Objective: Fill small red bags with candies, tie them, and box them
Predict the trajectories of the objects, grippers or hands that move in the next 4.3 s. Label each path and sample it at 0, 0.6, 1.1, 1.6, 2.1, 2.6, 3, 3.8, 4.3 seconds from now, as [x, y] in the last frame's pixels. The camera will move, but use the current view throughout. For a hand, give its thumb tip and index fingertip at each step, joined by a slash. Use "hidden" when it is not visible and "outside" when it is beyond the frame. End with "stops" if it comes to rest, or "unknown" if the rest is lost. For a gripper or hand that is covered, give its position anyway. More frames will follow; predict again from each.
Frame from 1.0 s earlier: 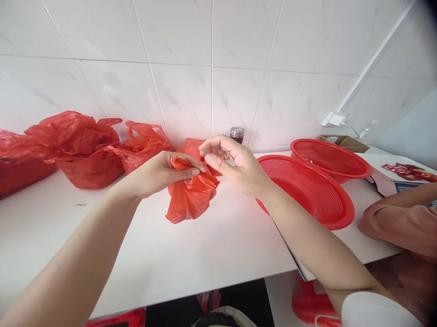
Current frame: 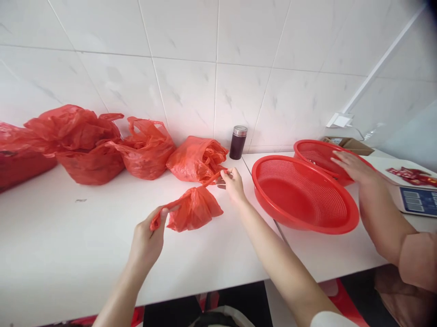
small red plastic bag: [195, 208] [195, 211] [193, 210] [194, 213] [194, 218] [194, 214] [194, 215] stops
left hand: [168, 208]/[176, 204] [177, 202]/[179, 206] [172, 201]/[175, 208] [156, 224]/[161, 234] [188, 214]/[186, 209] [186, 211]/[183, 213] [187, 215]/[182, 219] [193, 212]/[190, 220] [196, 219]/[197, 209]
right hand: [222, 169]/[224, 174] [215, 193]/[213, 194] [218, 189]/[217, 193] [228, 182]/[227, 183] [202, 212]/[201, 196] [207, 205]/[202, 197] [209, 204]/[202, 199] [210, 207]/[204, 203] [210, 210]/[204, 194]

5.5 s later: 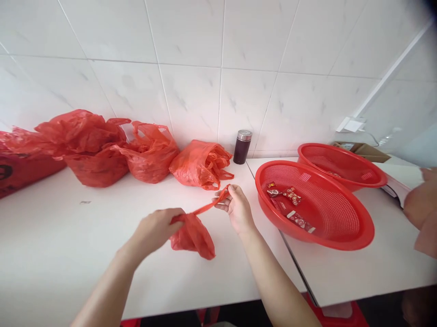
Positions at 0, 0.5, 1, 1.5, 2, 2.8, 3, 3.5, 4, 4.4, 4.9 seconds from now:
small red plastic bag: [193, 235] [128, 228] [53, 221] stops
small red plastic bag: hidden hidden hidden [221, 185] [225, 217] [207, 224] [202, 222] [211, 232] [218, 246] [214, 247] [226, 248]
right hand: [229, 185]/[227, 190] [225, 183]/[224, 182] [217, 164]/[214, 160] [231, 193]/[229, 191] [243, 253]/[240, 245] [223, 233]/[219, 223] [220, 234]/[219, 216] [233, 249]/[230, 239] [239, 255]/[229, 231] [249, 266]/[229, 232] [328, 176]/[323, 173]

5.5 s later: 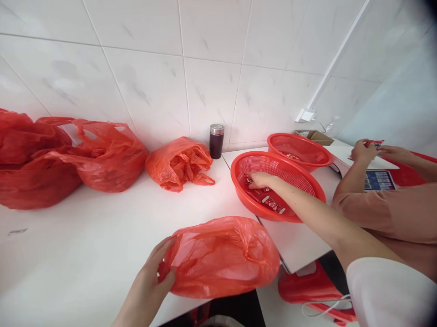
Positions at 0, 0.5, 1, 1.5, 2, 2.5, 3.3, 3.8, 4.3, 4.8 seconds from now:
small red plastic bag: [220, 258] [217, 264] [218, 249] [214, 259] [212, 252] [211, 250] [215, 250] [213, 251] [209, 240] [208, 239]
dark red wrapped candies: [250, 182] [248, 179] [217, 210] [210, 226] [206, 247] stops
pink and red-white candy packets: [270, 202] [270, 202] [270, 202] [270, 202] [270, 202] [266, 199] [246, 187] [213, 240] [212, 231] [212, 231]
left hand: [170, 267]/[177, 237] [171, 264]/[174, 236] [175, 252]/[173, 226] [170, 271]/[174, 231] [174, 265]/[175, 232] [175, 263]/[174, 234] [176, 257]/[174, 231] [170, 264]/[170, 231] [169, 266]/[173, 228] [168, 261]/[158, 234]
right hand: [273, 174]/[271, 171] [245, 183]/[246, 178] [214, 223]/[212, 214] [207, 236]/[205, 235] [235, 191]/[228, 184] [256, 204]/[253, 199] [252, 184]/[245, 181] [225, 229]/[211, 231] [234, 194]/[221, 190] [262, 199]/[260, 188]

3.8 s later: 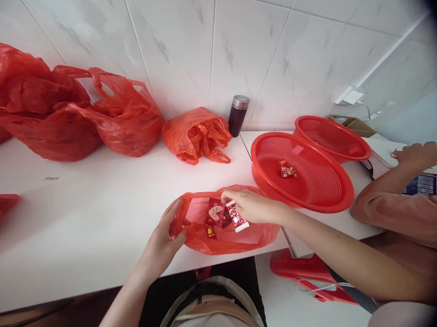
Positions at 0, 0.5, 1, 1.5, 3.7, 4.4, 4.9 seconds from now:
small red plastic bag: [225, 223] [223, 214] [222, 212] [219, 212] [220, 215] [215, 219] [216, 217]
small red and gold candies: [287, 170] [285, 169] [284, 168] [285, 164] hidden [228, 227] [228, 227]
left hand: [184, 228]/[185, 199] [184, 230]/[189, 196] [183, 225]/[174, 200] [182, 225]/[169, 201] [179, 236]/[180, 239] [174, 239]/[163, 237] [175, 230]/[160, 212]
right hand: [239, 206]/[224, 205] [256, 173]/[242, 167] [278, 183]/[277, 172] [282, 169]/[284, 167] unknown

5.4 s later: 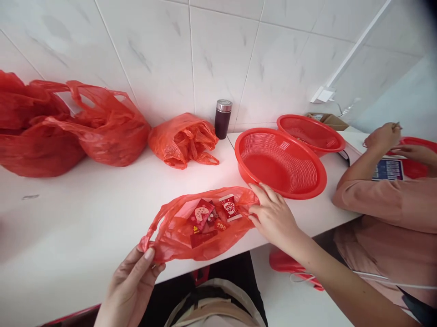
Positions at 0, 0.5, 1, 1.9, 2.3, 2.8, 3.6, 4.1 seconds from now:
small red plastic bag: [201, 223] [198, 238] [175, 225] [174, 231] [164, 217] [183, 202] [179, 204] [190, 199]
left hand: [154, 247]/[153, 243] [140, 241]/[138, 241] [47, 174]/[50, 160] [199, 179]/[184, 185] [171, 150]/[172, 178] [157, 174]/[175, 165] [154, 189]/[163, 191] [164, 189]/[169, 191]
right hand: [250, 212]/[252, 215] [248, 225]/[250, 230] [291, 138]/[292, 146] [144, 147]/[142, 143] [187, 173]/[193, 168] [175, 165]/[165, 160] [193, 182]/[199, 180] [204, 178]/[205, 179]

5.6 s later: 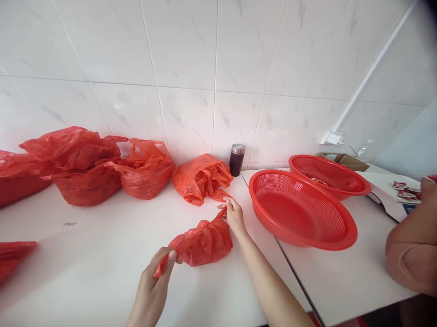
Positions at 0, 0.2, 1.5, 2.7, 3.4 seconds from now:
small red plastic bag: [204, 243] [204, 240] [200, 259] [195, 260] [62, 266]
left hand: [174, 254]/[180, 263] [192, 245]/[183, 239] [202, 234]/[207, 232] [176, 226]/[189, 228] [68, 243]/[57, 248]
right hand: [227, 200]/[224, 198] [219, 213]/[227, 198] [211, 217]/[220, 196] [199, 235]/[206, 252] [203, 222]/[204, 228]

